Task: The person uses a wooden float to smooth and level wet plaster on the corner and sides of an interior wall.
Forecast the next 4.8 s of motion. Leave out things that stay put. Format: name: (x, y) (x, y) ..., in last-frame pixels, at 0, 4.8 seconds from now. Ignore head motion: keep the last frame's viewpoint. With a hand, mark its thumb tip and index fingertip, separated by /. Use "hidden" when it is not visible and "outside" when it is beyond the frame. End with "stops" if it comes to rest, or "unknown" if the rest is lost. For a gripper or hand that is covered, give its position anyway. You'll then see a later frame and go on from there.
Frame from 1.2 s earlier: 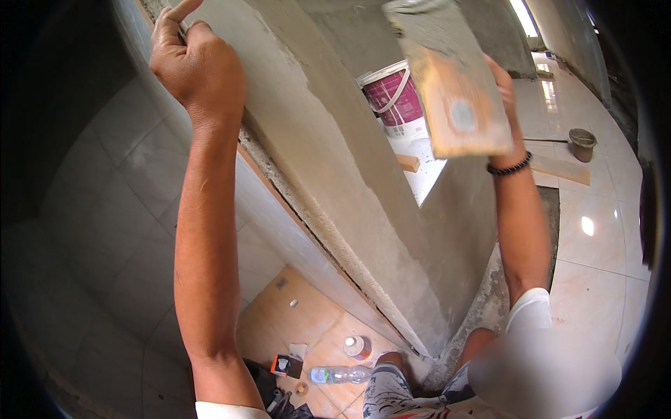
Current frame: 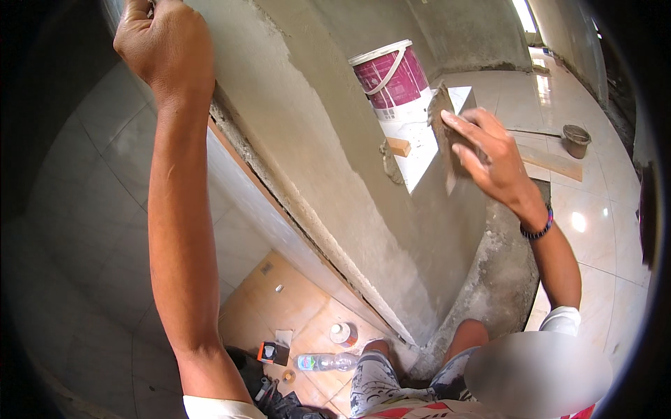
rectangular wooden plastering float: (446, 134) (373, 140)
right hand: (463, 147)/(445, 115) (399, 130)/(367, 99)

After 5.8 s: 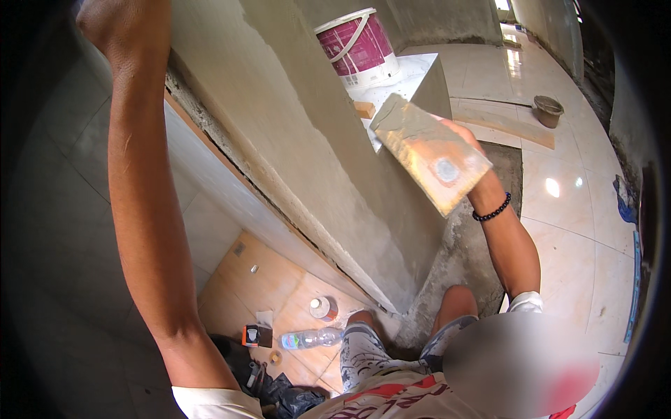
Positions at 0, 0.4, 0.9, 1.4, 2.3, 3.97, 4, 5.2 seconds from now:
rectangular wooden plastering float: (430, 153) (414, 122) (391, 36) outside hidden outside outside outside
right hand: (433, 122)/(406, 117) (413, 87)/(388, 87) (390, 2)/outside outside unknown

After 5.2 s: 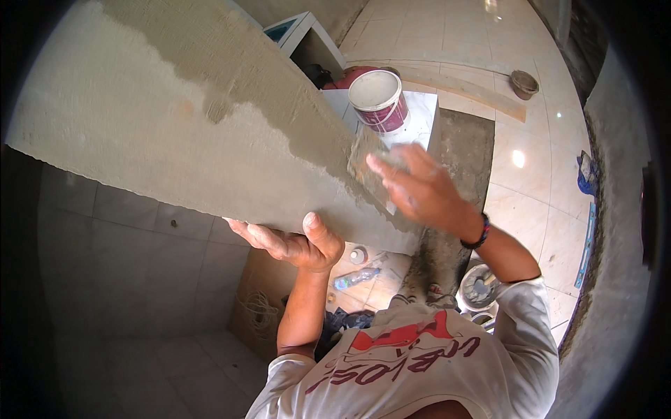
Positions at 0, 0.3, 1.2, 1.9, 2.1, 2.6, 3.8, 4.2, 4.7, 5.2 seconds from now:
rectangular wooden plastering float: (372, 170) (408, 231) (401, 232) (419, 233) (431, 186) (358, 119) (388, 214) (351, 155) (379, 142) (416, 223)
left hand: (309, 215)/(243, 225) (308, 218)/(247, 227) (310, 218)/(252, 226) (309, 217)/(251, 220) (312, 216)/(256, 218) (314, 213)/(260, 218) (312, 212)/(257, 216) (310, 213)/(255, 215) (308, 209)/(251, 213) unknown
right hand: (396, 188)/(375, 157) (419, 238)/(408, 219) (411, 234)/(400, 215) (429, 232)/(412, 217) (439, 187)/(416, 178) (386, 145)/(353, 163) (401, 221)/(385, 192) (373, 171)/(345, 129) (398, 150)/(371, 110) (423, 227)/(411, 206)

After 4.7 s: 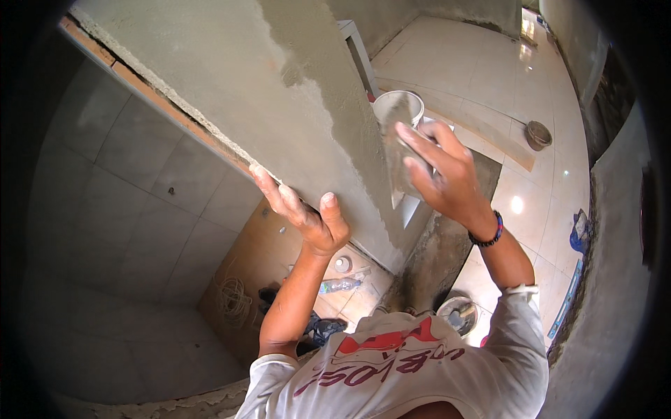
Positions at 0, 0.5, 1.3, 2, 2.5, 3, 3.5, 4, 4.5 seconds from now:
rectangular wooden plastering float: (401, 152) (411, 238) (391, 228) (408, 112) (387, 115) (425, 118) (402, 127) (391, 124) (410, 149)
right hand: (414, 163)/(401, 122) (417, 243)/(410, 221) (398, 235)/(385, 209) (429, 106)/(397, 88) (400, 101)/(371, 93) (439, 96)/(412, 83) (415, 114)/(386, 99) (404, 109)/(382, 102) (425, 134)/(406, 121)

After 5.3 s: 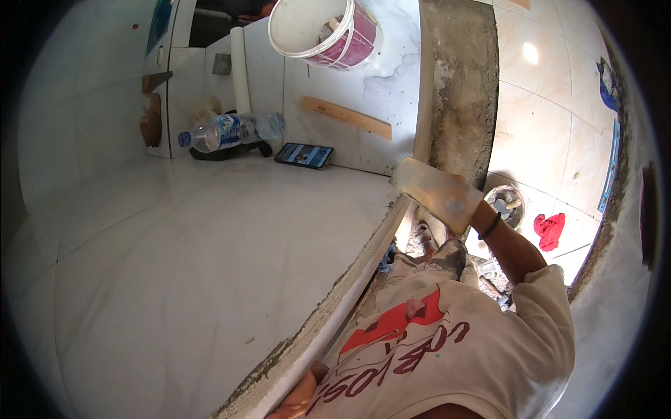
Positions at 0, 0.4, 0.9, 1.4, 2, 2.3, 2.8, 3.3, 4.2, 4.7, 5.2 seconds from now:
rectangular wooden plastering float: (436, 194) (432, 194) (435, 205) (429, 225) (412, 227) (399, 235) outside hidden hidden hidden outside
right hand: (438, 189)/(426, 181) (431, 178)/(417, 175) (444, 194)/(428, 190) (448, 212)/(423, 195) (431, 204)/(385, 205) (422, 223)/(354, 206) unknown

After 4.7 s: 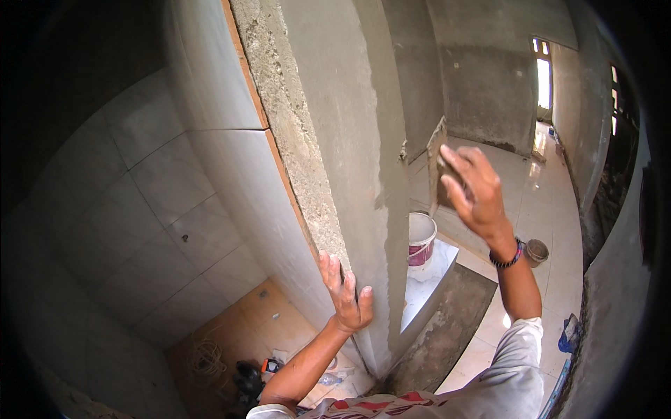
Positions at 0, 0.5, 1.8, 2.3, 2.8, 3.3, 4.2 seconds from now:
rectangular wooden plastering float: (438, 168) (403, 233) (413, 275) (398, 266) (449, 288) (428, 264) (427, 291)
right hand: (450, 177)/(445, 147) (414, 247)/(407, 212) (423, 280)/(415, 253) (406, 279)/(399, 249) (458, 277)/(443, 262) (430, 247)/(417, 240) (434, 272)/(422, 267)

